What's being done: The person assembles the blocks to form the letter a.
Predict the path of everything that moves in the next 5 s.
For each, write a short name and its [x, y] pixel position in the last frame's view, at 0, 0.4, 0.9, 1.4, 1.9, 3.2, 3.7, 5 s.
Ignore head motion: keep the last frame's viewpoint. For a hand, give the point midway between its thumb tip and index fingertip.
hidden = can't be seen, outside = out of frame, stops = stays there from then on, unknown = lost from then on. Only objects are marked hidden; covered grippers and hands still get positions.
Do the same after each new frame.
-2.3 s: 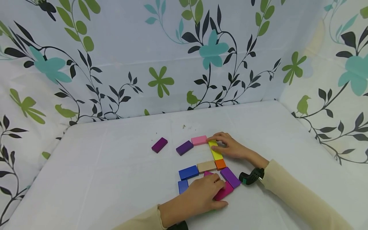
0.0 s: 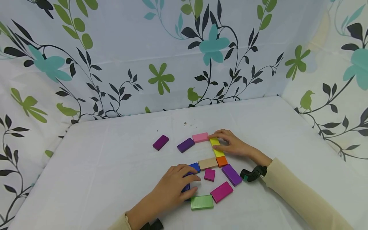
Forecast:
small magenta square block: [209, 174] [209, 174] [209, 174] [209, 174] [209, 174] [209, 174] [209, 174] [211, 182]
magenta rectangular block: [221, 192] [221, 192] [221, 192] [221, 192] [222, 193] [223, 197] [222, 199] [225, 201]
left hand: [196, 185] [190, 185] [194, 204] [214, 197] [218, 198] [216, 201] [215, 195] [209, 181]

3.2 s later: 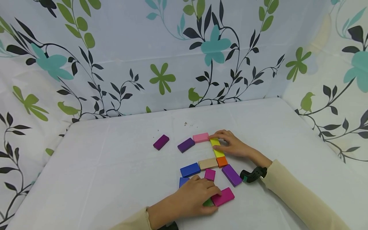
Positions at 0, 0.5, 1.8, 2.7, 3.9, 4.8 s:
small magenta square block: [210, 174] [210, 174] [211, 181] [228, 186] [241, 194] [241, 194]
left hand: [216, 201] [215, 195] [209, 181] [226, 187] [236, 195] [236, 199]

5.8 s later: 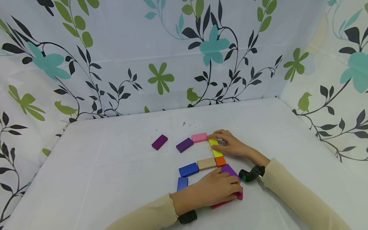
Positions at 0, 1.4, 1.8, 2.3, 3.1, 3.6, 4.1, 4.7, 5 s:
green rectangular block: [206, 208] [197, 203] [202, 202] [204, 205] [203, 204] [197, 204] stops
left hand: [235, 194] [198, 202] [211, 201] [212, 203] [210, 203] [215, 194] [223, 179] [228, 173] [228, 172]

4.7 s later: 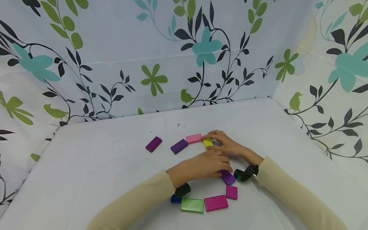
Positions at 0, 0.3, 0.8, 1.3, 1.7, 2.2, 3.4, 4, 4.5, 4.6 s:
left hand: [223, 173] [222, 172] [221, 173] [221, 172] [216, 163] [197, 157] [160, 149] [157, 151] stops

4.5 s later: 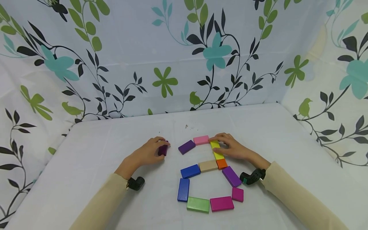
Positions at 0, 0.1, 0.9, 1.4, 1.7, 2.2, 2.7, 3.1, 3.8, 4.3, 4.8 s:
dark plum rectangular block: [163, 149] [163, 149] [165, 150] [172, 150] [179, 154] [192, 160] [206, 164] [218, 175] [232, 187] [238, 193] [237, 196]
left hand: [164, 151] [164, 151] [166, 150] [173, 150] [181, 154] [193, 160] [208, 165] [219, 174] [234, 187] [239, 194] [236, 196]

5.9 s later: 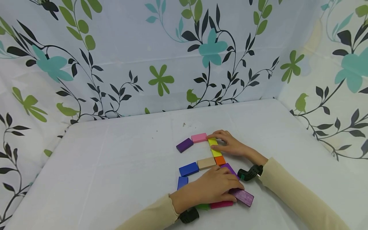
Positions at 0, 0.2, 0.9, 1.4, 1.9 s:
dark plum rectangular block: [243, 197] [247, 198] [257, 196] [253, 195] [251, 197]
left hand: [236, 193] [240, 195] [249, 195] [247, 193] [230, 190]

